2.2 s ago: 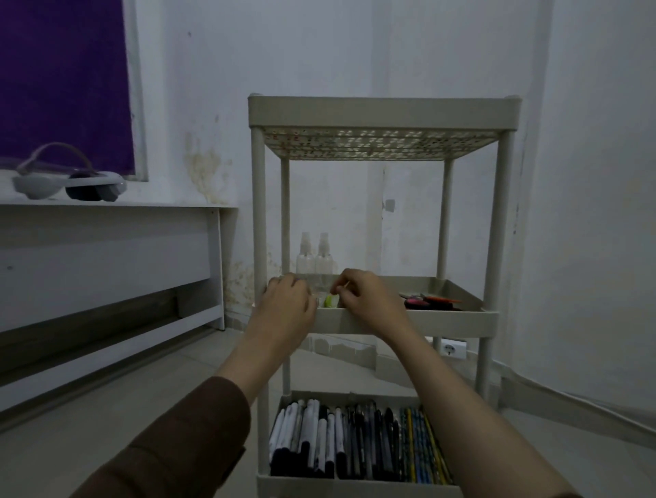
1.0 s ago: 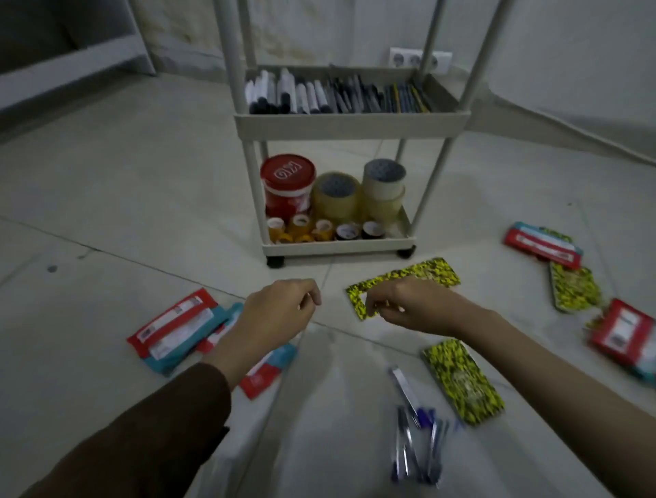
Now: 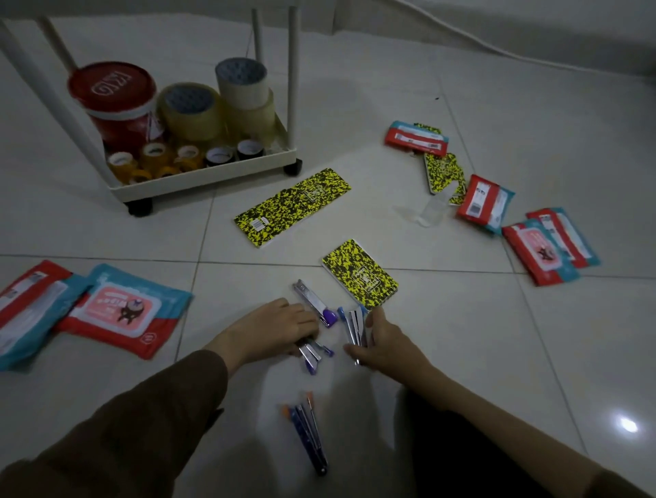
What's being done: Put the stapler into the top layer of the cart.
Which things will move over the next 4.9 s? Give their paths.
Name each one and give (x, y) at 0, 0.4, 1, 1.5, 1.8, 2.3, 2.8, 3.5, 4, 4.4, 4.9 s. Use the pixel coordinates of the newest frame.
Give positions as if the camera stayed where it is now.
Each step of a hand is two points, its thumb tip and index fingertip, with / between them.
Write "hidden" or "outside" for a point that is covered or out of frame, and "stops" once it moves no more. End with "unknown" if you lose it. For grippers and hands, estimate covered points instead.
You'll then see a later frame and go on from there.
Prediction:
purple and silver stapler: (312, 353) (277, 274) outside hidden hidden hidden hidden hidden hidden hidden hidden
blue and silver stapler: (355, 332) (327, 303) outside hidden hidden hidden hidden hidden hidden hidden hidden
left hand: (306, 355)/(313, 338) (279, 288)/(278, 282) outside unknown
right hand: (345, 347)/(367, 328) (324, 314)/(331, 311) outside unknown

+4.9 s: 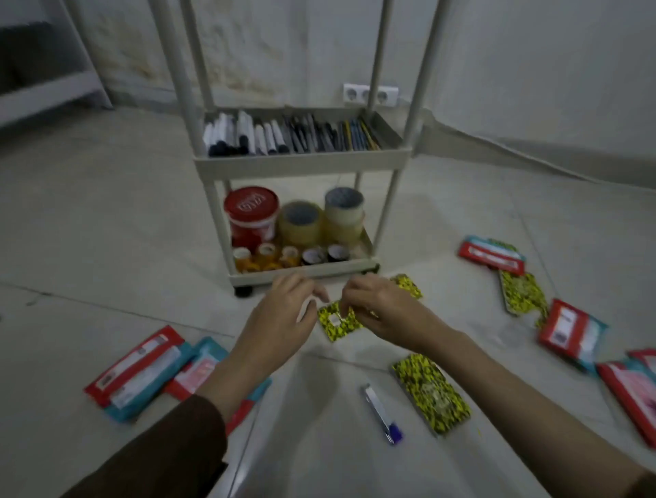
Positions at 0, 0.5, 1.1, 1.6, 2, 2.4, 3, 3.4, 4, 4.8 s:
purple and silver stapler: (381, 414) (380, 418) (331, 410) (285, 387) (231, 364) (182, 277) outside outside outside outside
orange and black stapler: hidden outside outside outside (335, 448) (268, 275) outside outside hidden hidden
left hand: (315, 308)/(327, 306) (328, 408)/(339, 399) (327, 412)/(319, 409) (287, 388)/(284, 390) (236, 363)/(239, 364) (188, 253)/(195, 250) outside outside outside outside
right hand: (361, 311)/(350, 317) (382, 443)/(391, 426) (358, 439)/(367, 430) (327, 494)/(346, 468) (327, 453)/(332, 417) (263, 264)/(261, 240) outside outside outside outside

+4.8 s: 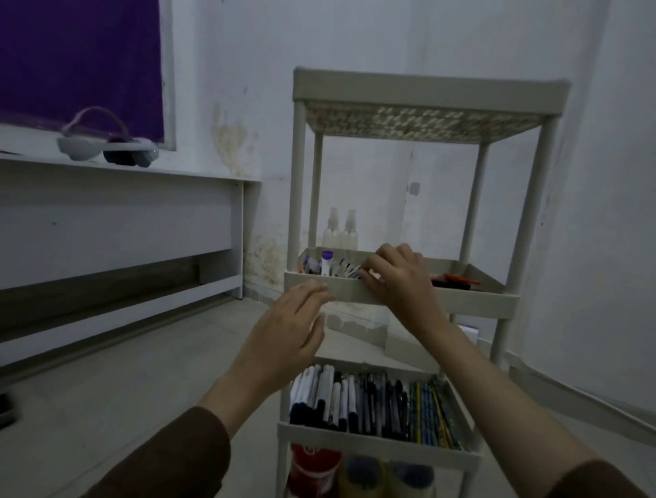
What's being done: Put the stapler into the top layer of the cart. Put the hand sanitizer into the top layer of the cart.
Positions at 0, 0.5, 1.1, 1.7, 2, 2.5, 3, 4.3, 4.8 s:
clear sanitizer spray bottle: hidden hidden outside outside outside (390, 333) (392, 216) (367, 235) (367, 235)
left hand: (319, 318)/(333, 298) outside outside outside outside (346, 338)/(354, 309) (361, 259)/(365, 242) (367, 265)/(355, 250) (388, 254)/(393, 257)
right hand: (364, 274)/(369, 273) outside outside outside outside (377, 356)/(389, 330) (386, 227)/(399, 211) (376, 231)/(383, 225) (475, 349)/(474, 343)

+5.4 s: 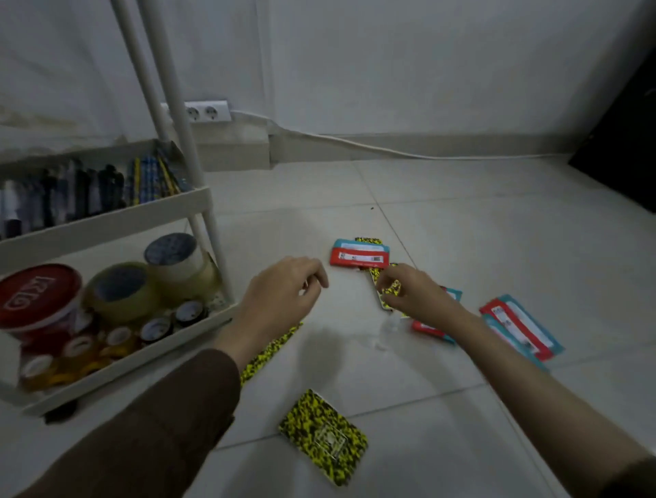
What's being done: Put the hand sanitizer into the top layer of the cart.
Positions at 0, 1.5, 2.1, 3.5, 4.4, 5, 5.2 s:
clear sanitizer spray bottle: (391, 331) outside hidden outside outside stops
left hand: (314, 283)/(325, 289) outside outside outside outside outside outside
right hand: (386, 301)/(379, 291) outside unknown

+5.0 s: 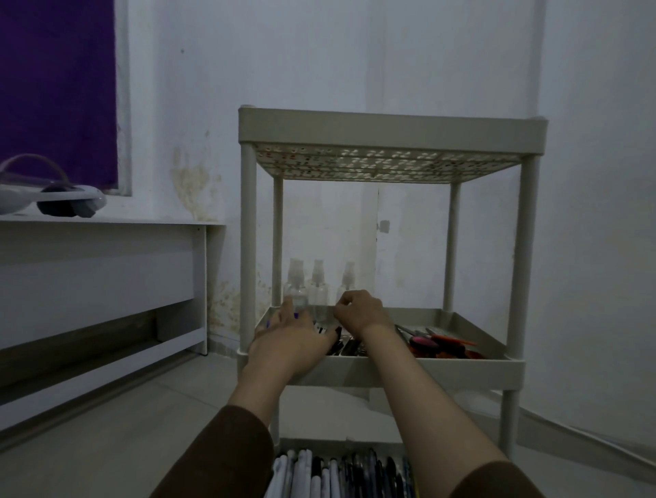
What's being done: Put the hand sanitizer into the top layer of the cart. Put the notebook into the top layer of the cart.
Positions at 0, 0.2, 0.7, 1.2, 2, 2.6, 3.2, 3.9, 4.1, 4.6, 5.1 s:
clear sanitizer spray bottle: (347, 284) (331, 289) hidden hidden hidden hidden hidden hidden hidden hidden hidden
yellow and black spiral notebook: hidden hidden hidden hidden outside outside outside outside outside outside (461, 28)
left hand: (334, 325)/(311, 301) (334, 326)/(311, 302) (322, 308)/(315, 289) outside outside outside outside outside/(613, 366) (626, 371)/(594, 313) (544, 60)/(523, 27) (431, 74)/(419, 70)
right hand: (342, 310)/(333, 318) (337, 309)/(337, 321) (347, 264)/(343, 276) outside unknown

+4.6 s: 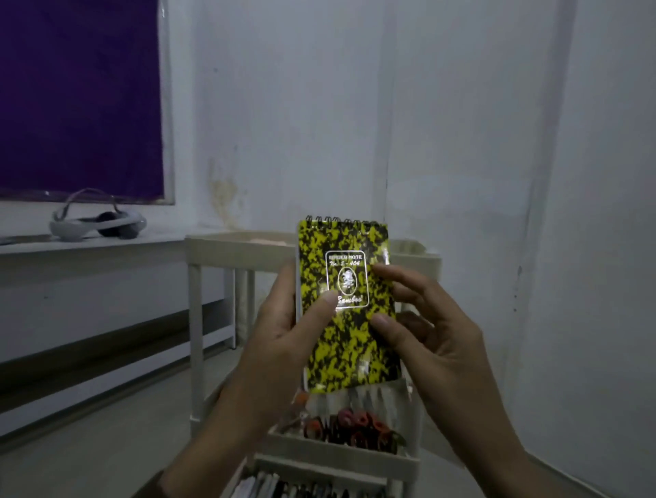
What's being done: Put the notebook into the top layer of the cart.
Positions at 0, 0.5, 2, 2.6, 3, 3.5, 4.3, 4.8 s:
yellow and black spiral notebook: (346, 304) (367, 163) (382, 223) (380, 212) hidden hidden hidden hidden
left hand: (344, 285)/(343, 243) (346, 198)/(348, 181) (346, 232)/(365, 223) (142, 469)/(179, 463) outside outside outside outside
right hand: (373, 312)/(371, 263) (391, 204)/(390, 187) (401, 256)/(396, 245) (339, 432)/(319, 433) outside outside outside outside

